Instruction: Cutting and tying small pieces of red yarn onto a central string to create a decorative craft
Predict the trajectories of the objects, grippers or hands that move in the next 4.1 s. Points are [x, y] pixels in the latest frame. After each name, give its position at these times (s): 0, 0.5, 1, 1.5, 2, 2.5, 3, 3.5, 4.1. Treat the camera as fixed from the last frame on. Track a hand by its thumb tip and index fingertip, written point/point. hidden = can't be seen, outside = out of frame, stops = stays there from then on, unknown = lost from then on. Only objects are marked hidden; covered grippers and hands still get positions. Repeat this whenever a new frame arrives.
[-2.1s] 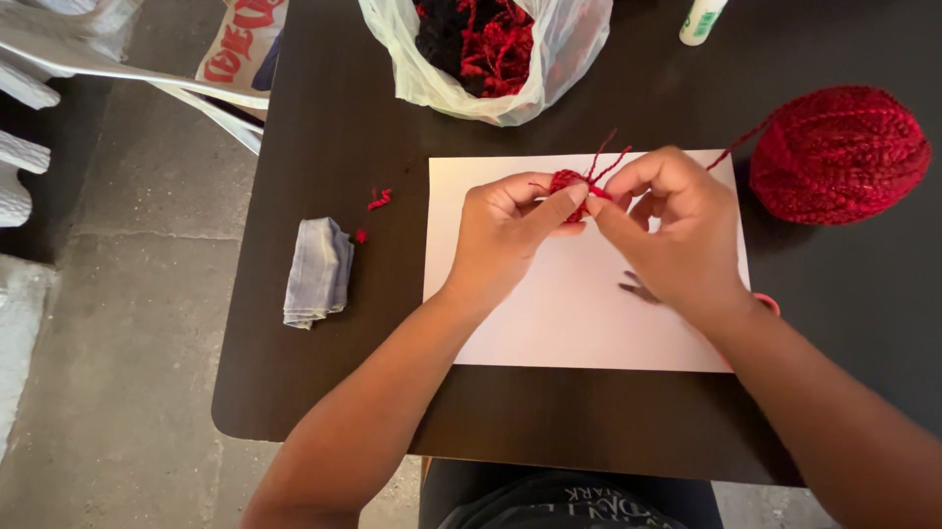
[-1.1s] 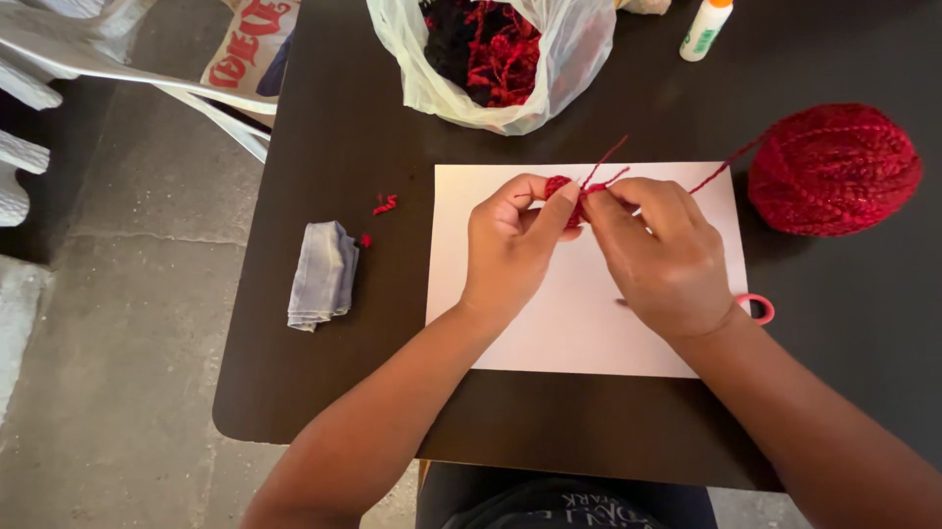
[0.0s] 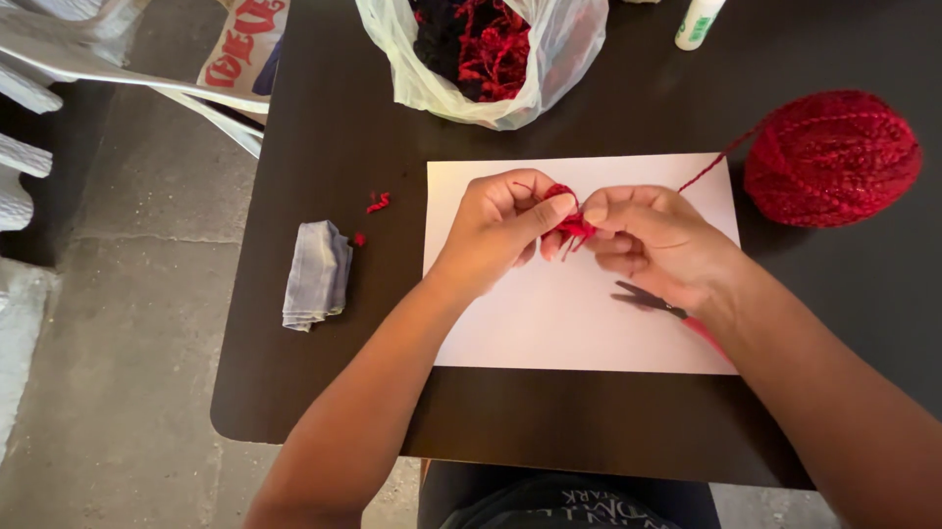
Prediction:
left hand: [571, 202]/[570, 216] [579, 226]/[571, 221] [581, 231]/[576, 229] [582, 207]/[582, 214] [567, 189]/[576, 218] [557, 178]/[575, 192] [565, 186]/[584, 186] [573, 194]/[588, 205] [561, 182]/[579, 193]
right hand: [588, 219]/[595, 228] [606, 223]/[607, 229] [627, 230]/[621, 235] [607, 209]/[593, 210] [639, 196]/[617, 200] [597, 221]/[596, 227] [610, 219]/[605, 234] [620, 212]/[587, 209] [629, 226]/[609, 146]

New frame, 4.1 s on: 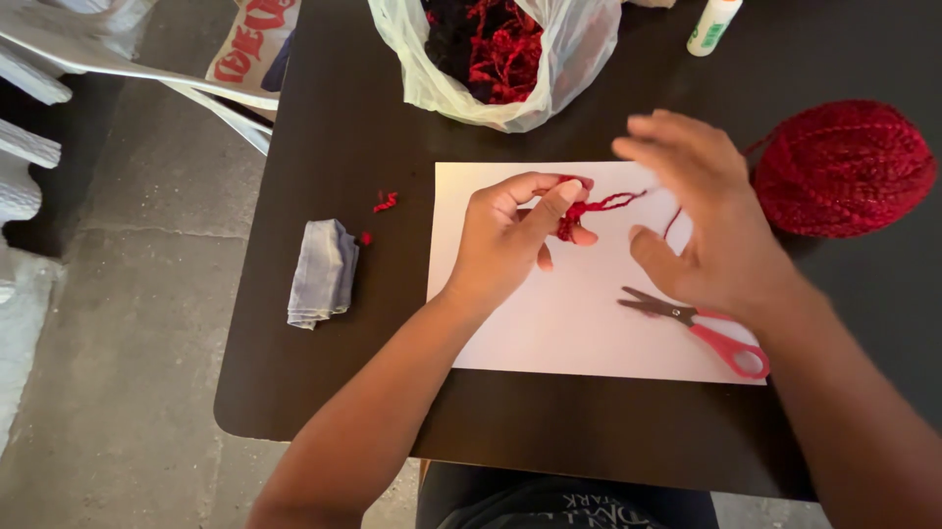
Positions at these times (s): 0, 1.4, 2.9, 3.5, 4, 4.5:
small red yarn bundle: [573, 210] [580, 211] [588, 231] [599, 222] [601, 179] [600, 183]
left hand: [572, 184]/[589, 196] [576, 188]/[589, 194] [576, 236]/[573, 206] [579, 226]/[570, 185] [586, 204]/[574, 178] [592, 215]/[563, 156]
right hand: [638, 230]/[622, 149] [591, 211]/[585, 214] [612, 210]/[597, 204] [613, 245]/[596, 239] [613, 203]/[609, 200] [612, 196]/[610, 197]

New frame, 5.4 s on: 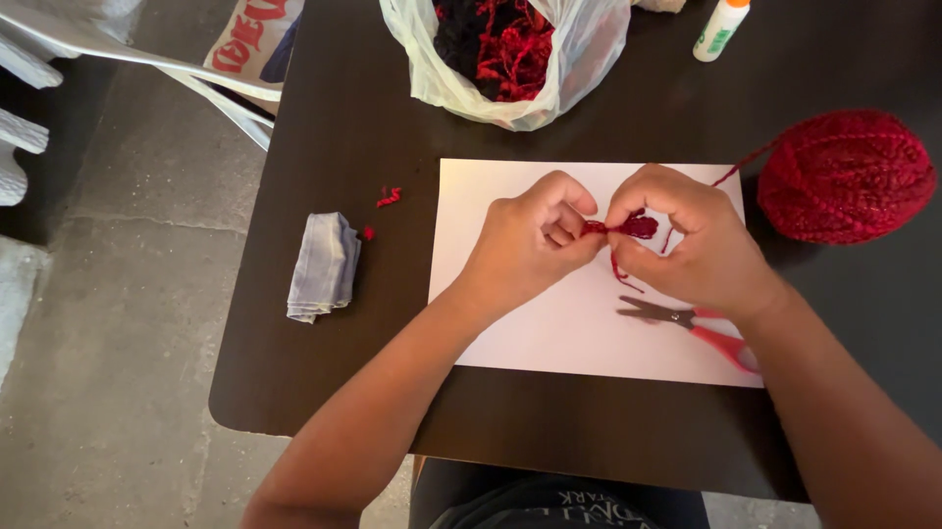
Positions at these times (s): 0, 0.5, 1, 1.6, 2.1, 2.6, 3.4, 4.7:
small red yarn bundle: [621, 228] [626, 242] [610, 199] [606, 184] [610, 191] [609, 188] [592, 173] [566, 177]
left hand: [599, 241]/[593, 211] [611, 251]/[613, 236] [587, 216]/[582, 201] [591, 205]/[580, 201] [591, 206]/[580, 200] [604, 208]/[598, 176] [576, 187]/[584, 177] [565, 176]/[569, 170]
right hand: [606, 241]/[611, 228] [622, 252]/[632, 242] [639, 227]/[625, 188] [607, 210]/[604, 209] [605, 206]/[619, 217] [604, 212]/[614, 224] [612, 212]/[606, 221] [628, 200]/[630, 208]

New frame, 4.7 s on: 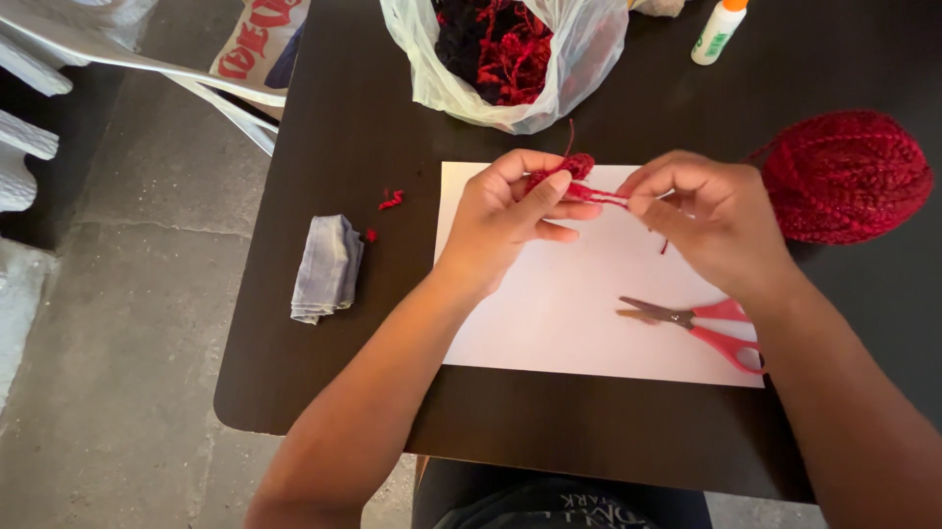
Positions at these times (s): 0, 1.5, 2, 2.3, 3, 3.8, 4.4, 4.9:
small red yarn bundle: [567, 178] [606, 210] [602, 212] [603, 214] [591, 201] [602, 211] [600, 215] [574, 243]
left hand: [565, 177]/[569, 170] [588, 213]/[587, 225] [576, 205]/[569, 227] [589, 209]/[580, 228] [566, 199]/[569, 218] [581, 213]/[590, 225] [583, 210]/[578, 237] [581, 248]/[566, 255]
right hand: [628, 200]/[630, 208] [655, 173]/[663, 195] [668, 173]/[673, 200] [665, 167]/[666, 193] [613, 209]/[611, 213] [610, 218]/[616, 230] [620, 224]/[612, 226] [624, 254]/[594, 245]

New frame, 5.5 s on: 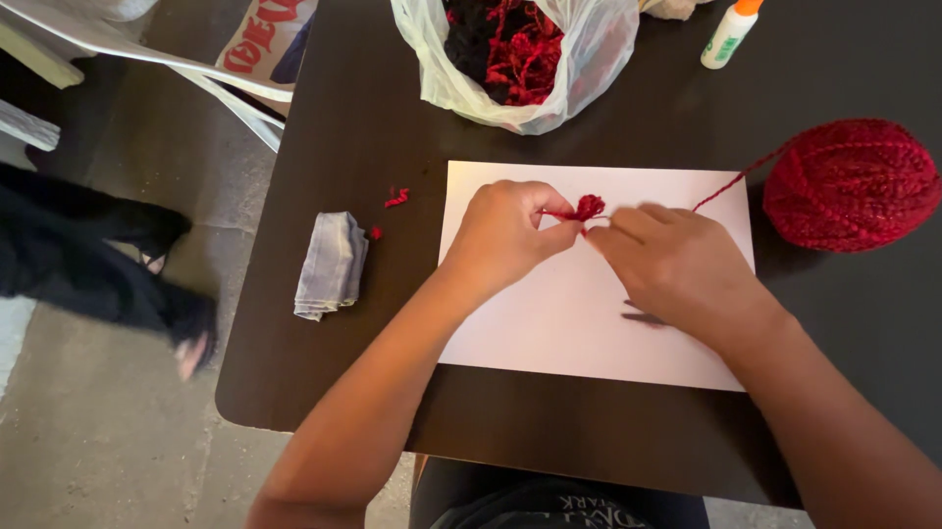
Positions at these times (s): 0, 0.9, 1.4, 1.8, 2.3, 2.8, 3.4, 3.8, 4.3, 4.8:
small red yarn bundle: [586, 213] [572, 235] [571, 242] [575, 237] [569, 242] [570, 242] [571, 247] [599, 247] [599, 233] [593, 217]
left hand: [580, 231]/[569, 219] [550, 216]/[548, 227] [566, 233]/[566, 250] [561, 246]/[566, 257] [550, 232]/[560, 251] [558, 225]/[565, 243] [571, 238]/[580, 246] [593, 252]/[597, 240] [588, 232]/[595, 224] [589, 214]/[590, 215]
right hand: [614, 230]/[615, 248] [593, 254]/[588, 257] [589, 264]/[585, 268] [590, 259]/[587, 263] [593, 260]/[591, 266] [587, 270]/[578, 268] [604, 251]/[599, 254] [602, 224]/[608, 218] [610, 214]/[608, 218] [610, 213]/[616, 194]

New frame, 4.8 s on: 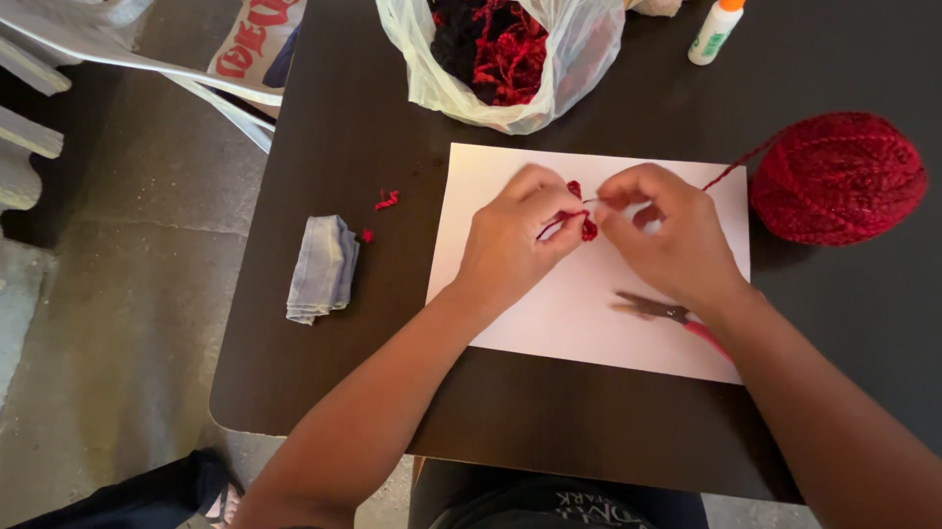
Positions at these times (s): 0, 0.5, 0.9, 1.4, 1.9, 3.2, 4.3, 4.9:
left hand: [577, 213]/[578, 213] [580, 215]/[582, 208] [578, 218]/[582, 204] [579, 213]/[584, 208] [586, 220]/[590, 209] [550, 224]/[557, 227] [575, 237]/[562, 238] [577, 231]/[553, 245]
right hand: [598, 211]/[604, 192] [595, 230]/[604, 223] [603, 216]/[598, 225] [621, 207]/[623, 211] [606, 224]/[593, 216] [603, 232]/[606, 230] [613, 230]/[598, 240] [596, 231]/[590, 226]

